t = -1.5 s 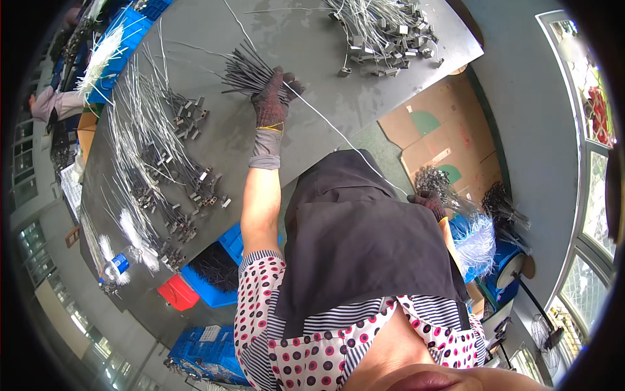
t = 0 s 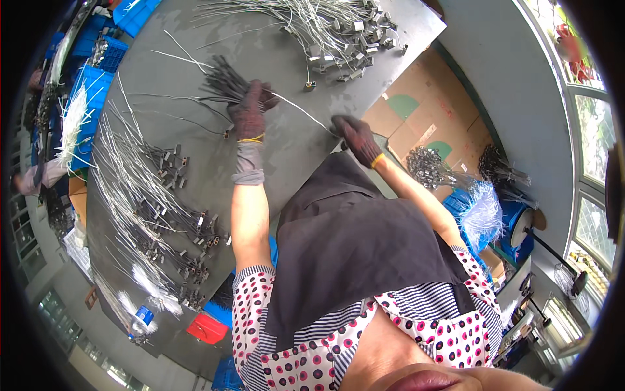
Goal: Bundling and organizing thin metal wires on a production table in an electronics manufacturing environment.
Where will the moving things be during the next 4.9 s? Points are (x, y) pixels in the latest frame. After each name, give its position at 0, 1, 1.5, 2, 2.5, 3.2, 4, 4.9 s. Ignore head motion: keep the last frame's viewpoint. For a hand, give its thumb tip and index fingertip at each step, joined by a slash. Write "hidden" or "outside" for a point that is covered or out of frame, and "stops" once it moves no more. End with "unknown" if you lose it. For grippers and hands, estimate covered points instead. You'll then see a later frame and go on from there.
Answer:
bundle of black sleeves: (232, 85) (311, 97) (303, 54) (342, 39) (297, 93) (282, 86) (251, 117) (237, 100)
wire with metal connector: (264, 91) (212, 79) stops
wire with metal connector: hidden (333, 60) (323, 42) (335, 82) (350, 118) (354, 132) (286, 122) (231, 98)
left hand: (256, 83)/(260, 82) (328, 105)/(335, 107) (325, 66)/(326, 68) (338, 50)/(331, 46) (320, 95)/(324, 94) (310, 85)/(313, 81) (282, 112)/(285, 109) (261, 102)/(261, 97)
right hand: (341, 122)/(335, 121) (363, 100)/(365, 101) (333, 79)/(336, 77) (376, 148)/(376, 148) (399, 202)/(395, 199) (414, 219)/(414, 225) (337, 154)/(332, 160) (266, 87)/(264, 102)

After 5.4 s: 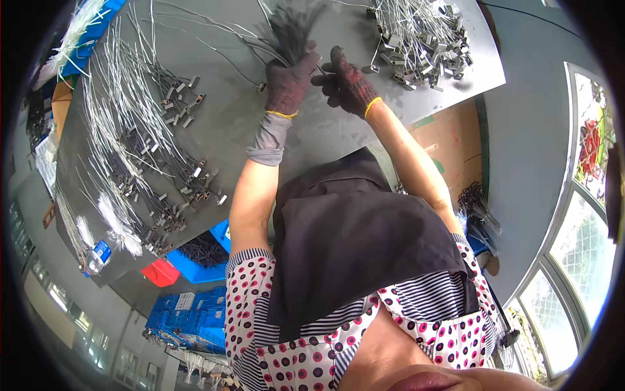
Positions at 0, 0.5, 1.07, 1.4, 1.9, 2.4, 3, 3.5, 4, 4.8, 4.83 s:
bundle of black sleeves: (291, 39) (319, 74) (223, 103) (269, 80) (307, 87) (203, 55) (362, 95) (368, 84) (337, 71) (342, 69) (348, 74)
wire with metal connector: (285, 41) (289, 19) (181, 54) hidden hidden hidden hidden hidden hidden hidden hidden
wire with metal connector: hidden hidden hidden hidden hidden hidden (433, 82) (404, 135) (395, 164) (381, 79) (387, 84)
left hand: (318, 53)/(314, 47) (308, 80)/(311, 68) (249, 110)/(242, 104) (292, 92)/(287, 86) (325, 95)/(327, 98) (228, 61)/(231, 57) (376, 117)/(378, 115) (388, 99)/(392, 101) (363, 83)/(364, 86) (360, 88)/(359, 92) (364, 92)/(362, 95)
right hand: (332, 49)/(320, 70) (316, 49)/(322, 36) (221, 83)/(216, 77) (383, 59)/(385, 51) (404, 72)/(410, 72) (393, 75)/(407, 71) (410, 99)/(407, 99) (388, 226)/(387, 230) (392, 224)/(391, 228) (383, 134)/(375, 130) (386, 125)/(376, 120)

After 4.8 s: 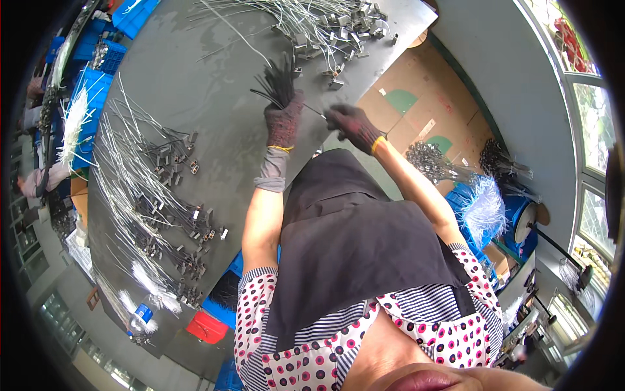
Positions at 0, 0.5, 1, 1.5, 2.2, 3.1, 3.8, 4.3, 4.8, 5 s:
bundle of black sleeves: (279, 86) (263, 83) (277, 105) (296, 118) (312, 77) (299, 54) (316, 78) (286, 87) (289, 97) (259, 99)
wire with metal connector: (273, 70) (228, 71) stops
wire with metal connector: hidden hidden hidden (302, 36) (319, 44) (335, 72) (363, 128) (356, 131) (333, 117) (323, 118)
left hand: (299, 94)/(301, 97) (278, 96)/(276, 101) (302, 116)/(304, 111) (322, 129)/(326, 125) (342, 92)/(347, 85) (308, 67)/(307, 73) (338, 87)/(343, 87) (314, 83)/(318, 81) (314, 96)/(316, 95) (284, 89)/(288, 87)
right hand: (330, 111)/(329, 114) (328, 65)/(338, 57) (328, 67)/(332, 66) (318, 60)/(320, 60) (340, 77)/(338, 74) (372, 153)/(370, 150) (406, 221)/(404, 222) (408, 216)/(409, 221) (392, 174)/(394, 182) (388, 175)/(391, 182)

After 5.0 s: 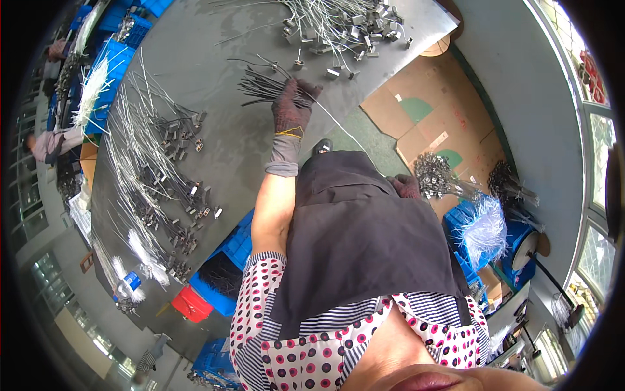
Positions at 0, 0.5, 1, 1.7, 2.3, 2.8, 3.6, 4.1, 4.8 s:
bundle of black sleeves: (268, 87) (245, 80) (275, 93) (227, 109) (268, 99) (333, 81) (298, 73) (282, 77) (273, 69)
wire with metal connector: (327, 112) (303, 105) (242, 78) (224, 79) stops
wire with metal connector: hidden hidden hidden hidden (319, 34) (332, 52) (361, 122) (328, 103) (269, 49)
left hand: (292, 80)/(297, 79) (274, 77)/(282, 75) (297, 94)/(301, 95) (245, 114)/(246, 122) (291, 110)/(296, 110) (354, 98)/(359, 97) (326, 74)/(331, 73) (313, 85)/(315, 86) (305, 78)/(307, 78)
right hand: (388, 179)/(391, 186) (376, 156)/(380, 164) (302, 74)/(297, 93) (276, 103)/(285, 97) (336, 70)/(345, 65) (373, 107)/(374, 99) (404, 224)/(406, 225) (387, 160)/(389, 168) (301, 82)/(305, 66)

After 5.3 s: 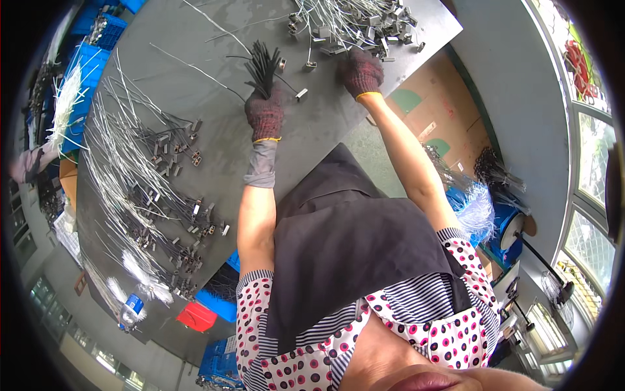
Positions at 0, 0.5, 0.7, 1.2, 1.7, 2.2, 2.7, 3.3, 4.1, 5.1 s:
bundle of black sleeves: (263, 71) (309, 91) (318, 89) (297, 88) (309, 76) (289, 74) (296, 78) (270, 69) (260, 72) (269, 81)
wire with metal connector: hidden (337, 37) (339, 44) (342, 39) (362, 126) (358, 125) (319, 83) (277, 70) (281, 77) (252, 59)
left hand: (281, 85)/(277, 89) (335, 106)/(336, 102) (344, 105)/(347, 102) (331, 108)/(329, 98) (337, 84)/(345, 83) (322, 77)/(324, 74) (326, 89)/(329, 88) (302, 78)/(303, 79) (296, 78)/(301, 79) (305, 92)/(306, 91)
right hand: (343, 62)/(353, 57) (367, 72)/(369, 63) (367, 82)/(363, 76) (368, 65)/(369, 60) (400, 194)/(396, 201) (409, 200)/(408, 211) (364, 155)/(366, 168) (347, 76)/(340, 88) (347, 118)/(342, 129) (304, 92)/(308, 101)

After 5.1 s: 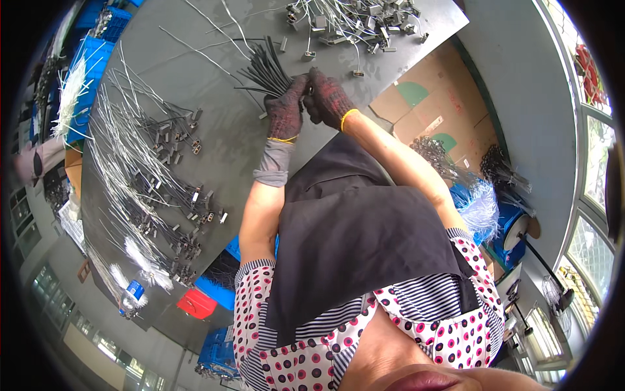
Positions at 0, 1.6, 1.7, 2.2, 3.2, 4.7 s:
bundle of black sleeves: (268, 70) (266, 55) (266, 55) (303, 82) (260, 62) (285, 82)
wire with metal connector: hidden (354, 113) (355, 113) (317, 77) (239, 37) (239, 37)
left hand: (303, 81)/(305, 81) (299, 53)/(303, 51) (300, 56)/(304, 54) (328, 88)/(332, 84) (274, 73)/(268, 78) (314, 75)/(315, 72)
right hand: (302, 81)/(308, 90) (405, 202)/(402, 200) (406, 200)/(403, 199) (374, 143)/(372, 151) (304, 61)/(312, 53) (428, 197)/(430, 197)

